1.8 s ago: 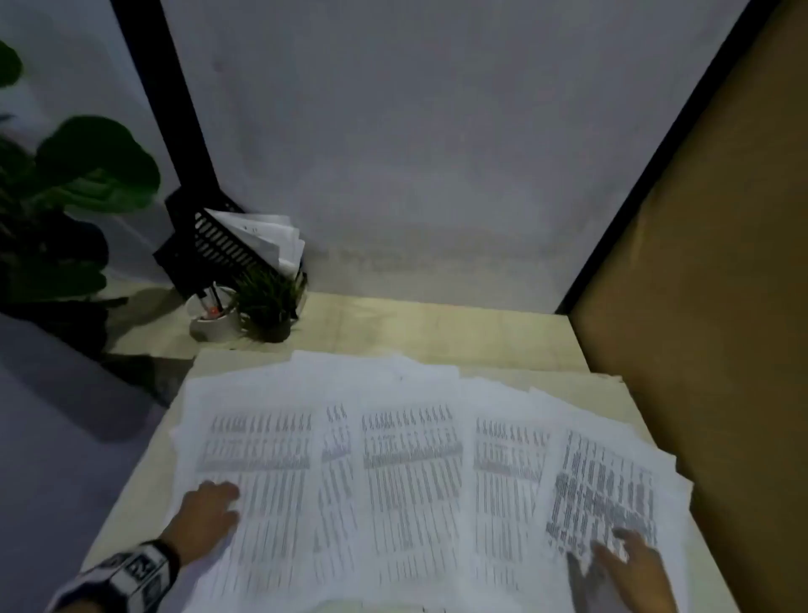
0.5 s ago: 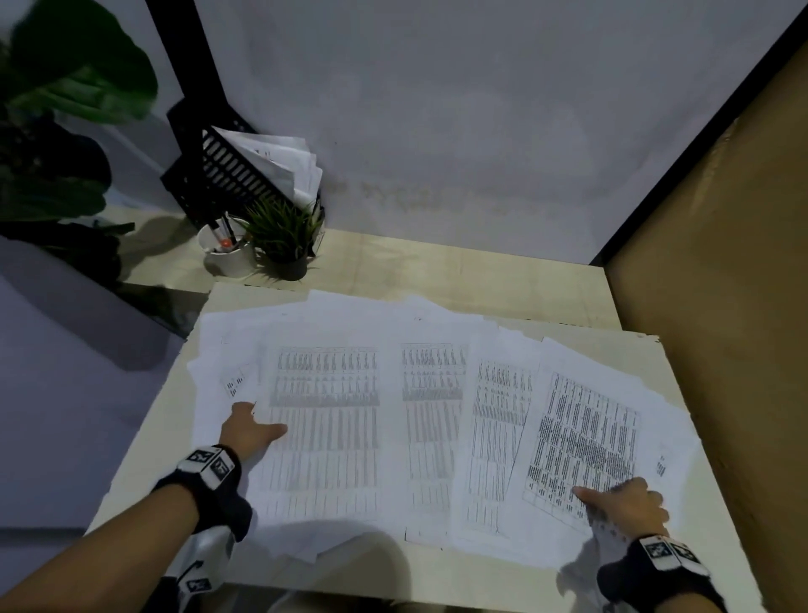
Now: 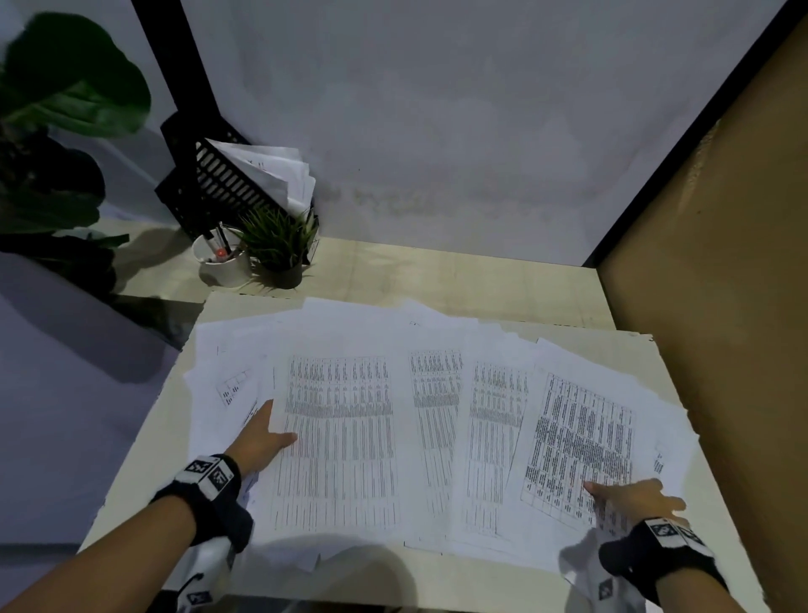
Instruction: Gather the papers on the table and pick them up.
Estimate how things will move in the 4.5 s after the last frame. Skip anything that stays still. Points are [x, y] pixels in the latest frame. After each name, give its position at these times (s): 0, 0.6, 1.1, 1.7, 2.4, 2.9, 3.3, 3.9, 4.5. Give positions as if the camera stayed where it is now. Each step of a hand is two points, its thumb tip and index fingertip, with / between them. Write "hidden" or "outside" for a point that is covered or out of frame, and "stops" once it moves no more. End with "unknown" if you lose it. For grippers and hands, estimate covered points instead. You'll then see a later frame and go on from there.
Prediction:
stack of printed papers: [578, 452] [493, 456] [465, 443] [438, 423] [412, 409] [422, 317] [416, 362] [401, 362] [398, 372]
left hand: [296, 432]/[288, 402] [318, 430]/[323, 417] [337, 439]/[335, 422] [386, 434]/[378, 416] [378, 433]/[360, 406] [363, 373]/[368, 358] [372, 365]/[370, 350] [350, 339]/[352, 329] [351, 379]/[344, 398]
right hand: [587, 487]/[661, 492] [545, 477]/[584, 457] [516, 459]/[554, 457] [500, 447]/[522, 447] [429, 445]/[434, 424] [475, 381]/[472, 367] [452, 367]/[458, 351] [446, 339]/[453, 329] [443, 357]/[446, 354]

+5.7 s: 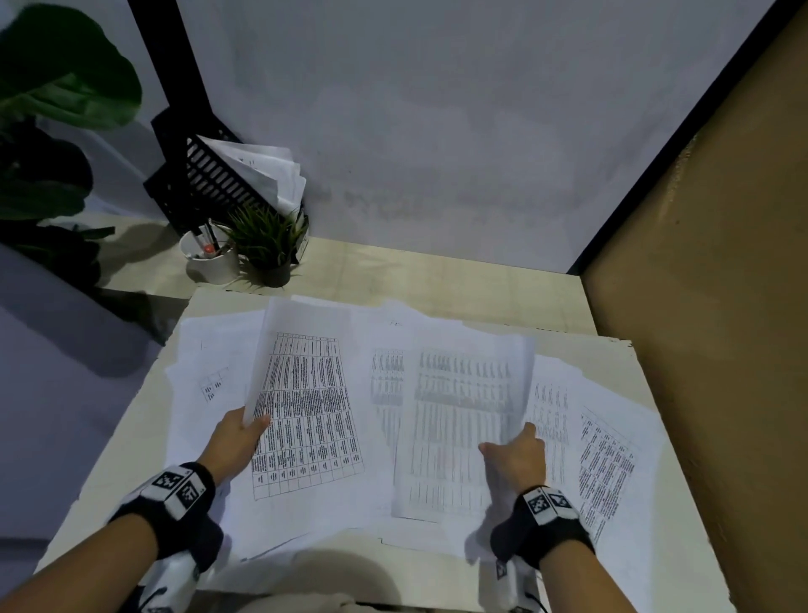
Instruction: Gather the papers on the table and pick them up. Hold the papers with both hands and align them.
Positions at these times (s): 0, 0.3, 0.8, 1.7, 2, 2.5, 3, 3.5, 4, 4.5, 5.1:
stack of printed papers: [306, 417] [302, 415] [294, 414] [294, 405] [328, 403] [396, 356] [396, 370] [401, 363] [386, 367] [373, 358] [377, 371]
bunch of faintly printed sheets: [461, 423] [453, 425] [425, 422] [584, 327] [430, 376] hidden hidden hidden hidden hidden hidden
left hand: [267, 415]/[253, 435] [261, 415]/[248, 433] [252, 411]/[239, 428] [256, 398]/[258, 399] [333, 391]/[338, 387] [326, 358]/[330, 345] [339, 376]/[351, 343] [355, 368]/[369, 317] [331, 369]/[342, 322] [332, 327]/[324, 307] [332, 372]/[337, 371]
right hand: [487, 448]/[525, 436] [480, 435]/[521, 431] [463, 447]/[474, 442] [609, 374]/[622, 364] [485, 393]/[482, 385] [447, 387]/[456, 379] [444, 364]/[454, 344] [448, 351]/[458, 319] [436, 358]/[438, 332] [424, 340]/[426, 319] [428, 357]/[425, 345]

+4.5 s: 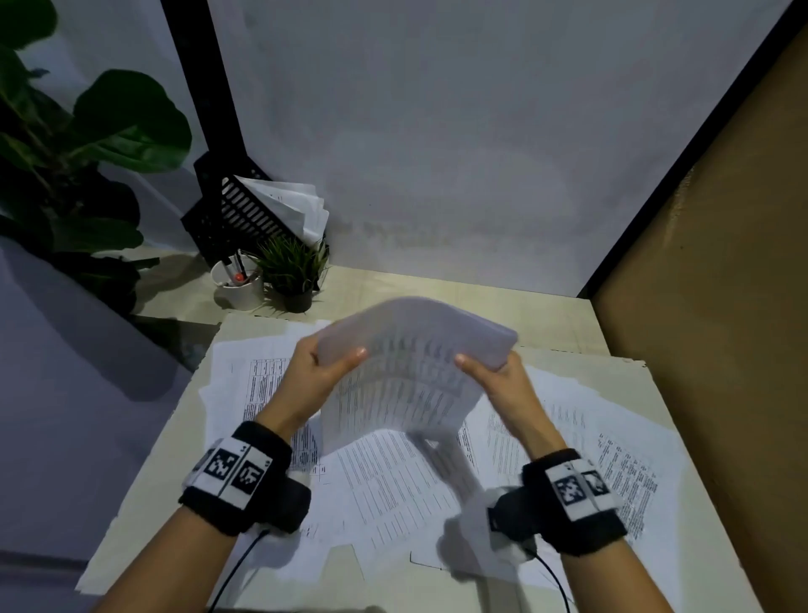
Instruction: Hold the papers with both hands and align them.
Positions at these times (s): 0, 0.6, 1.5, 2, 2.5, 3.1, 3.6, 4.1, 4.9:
stack of printed papers: [407, 373] [405, 388] [381, 421] [384, 425] [381, 424] [386, 421] [393, 424] [405, 433] [452, 398]
bunch of printed sheets: [629, 478] [629, 478] [632, 473] [611, 462] [609, 461] [603, 450] [624, 456] [745, 436] [596, 368]
left hand: [370, 344]/[361, 326] [363, 389]/[366, 389] [341, 408]/[347, 406] [344, 413]/[347, 415] [343, 411]/[343, 413] [347, 410]/[350, 411] [350, 413]/[353, 407] [362, 416]/[369, 412] [399, 372]/[389, 362]
right hand: [452, 356]/[455, 337] [453, 374]/[449, 363] [589, 496]/[634, 518] [586, 489]/[628, 507] [581, 497]/[598, 509] [631, 475]/[638, 481] [669, 461]/[678, 471] outside [549, 415]/[538, 417]

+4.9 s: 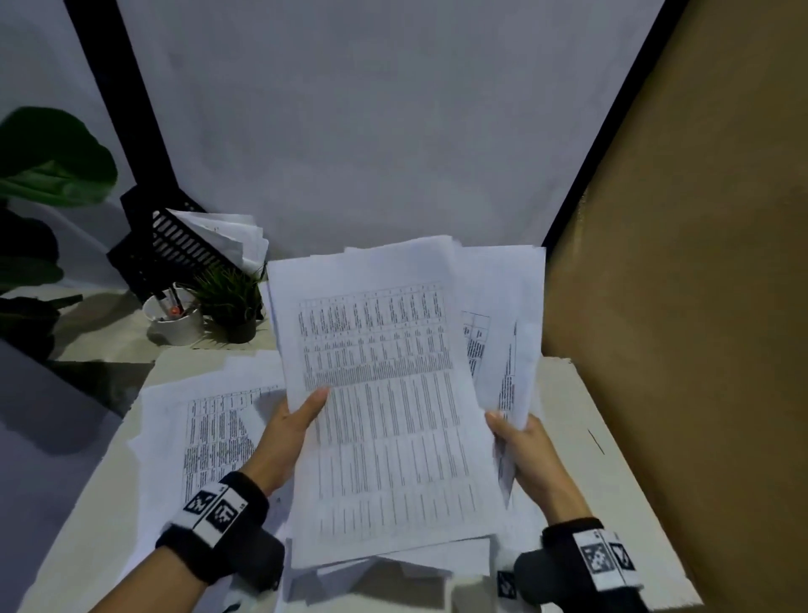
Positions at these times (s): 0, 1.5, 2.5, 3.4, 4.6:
stack of printed papers: [391, 402] [351, 390] [329, 376] [329, 376] [329, 397]
left hand: [338, 381]/[330, 374] [301, 393]/[305, 367] [266, 362]/[282, 316] [286, 357]/[281, 344] [279, 390]/[281, 363]
right hand: [480, 408]/[471, 410] [395, 392]/[403, 362] [384, 355]/[394, 335] [374, 341]/[380, 330] [367, 392]/[373, 368]

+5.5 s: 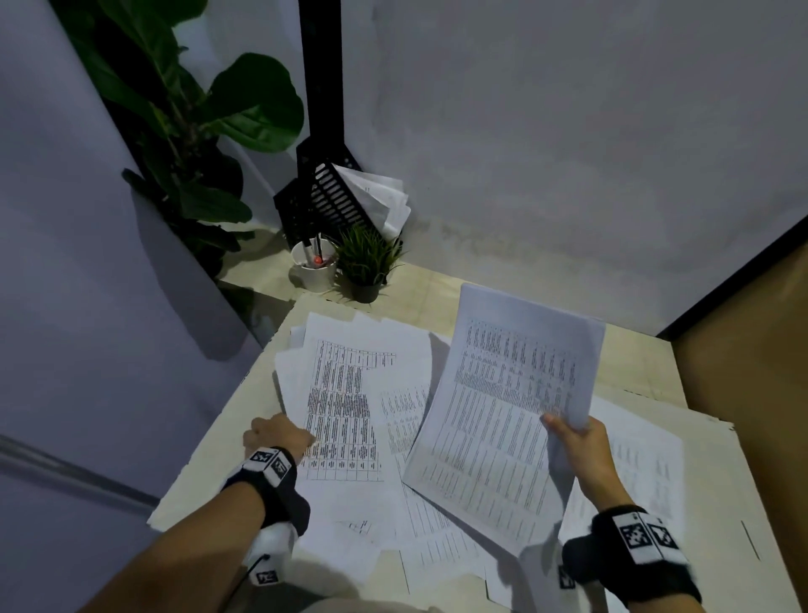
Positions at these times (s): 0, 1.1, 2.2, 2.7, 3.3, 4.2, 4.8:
stack of printed papers: [502, 415] [487, 437] [518, 470] [541, 416] [472, 347] [513, 300] [469, 374]
bunch of sheets with dark printed tables: [341, 417] [341, 403] [341, 330] [348, 258] hidden hidden hidden
left hand: [315, 441]/[293, 437] [300, 391]/[307, 406] [275, 327]/[283, 343] [279, 285]/[291, 283] [415, 364]/[414, 335] [451, 344]/[453, 328] [427, 374]/[426, 328]
right hand: [545, 415]/[549, 410] [537, 430]/[537, 432] [579, 456]/[572, 459] [581, 394]/[577, 397] [584, 349]/[600, 382] [526, 368]/[544, 340] [535, 385]/[544, 359]

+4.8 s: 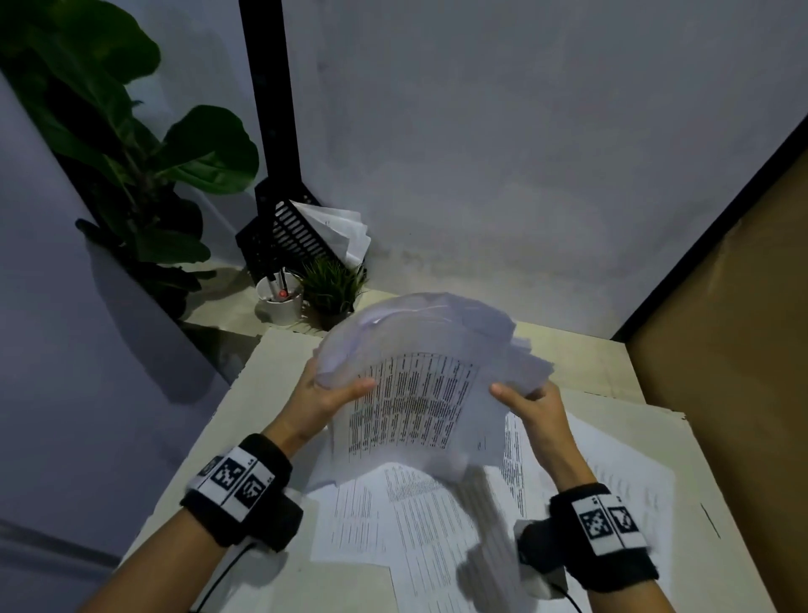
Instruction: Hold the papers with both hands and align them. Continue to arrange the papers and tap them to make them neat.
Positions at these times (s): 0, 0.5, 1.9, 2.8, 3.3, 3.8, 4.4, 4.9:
stack of printed papers: [423, 386] [417, 381] [410, 394] [421, 413] [421, 399] [431, 402] [432, 399] [414, 401]
left hand: [379, 387]/[379, 346] [378, 363]/[378, 342] [377, 386]/[369, 366] [363, 398]/[363, 375] [374, 439]/[347, 393] [382, 412]/[351, 367] [375, 372]/[373, 353] [367, 413]/[366, 420]
right hand: [484, 390]/[493, 366] [457, 369]/[469, 348] [439, 377]/[445, 380] [468, 408]/[472, 390] [460, 422]/[467, 405] [469, 420]/[475, 392] [472, 404]/[479, 387] [483, 409]/[486, 401]

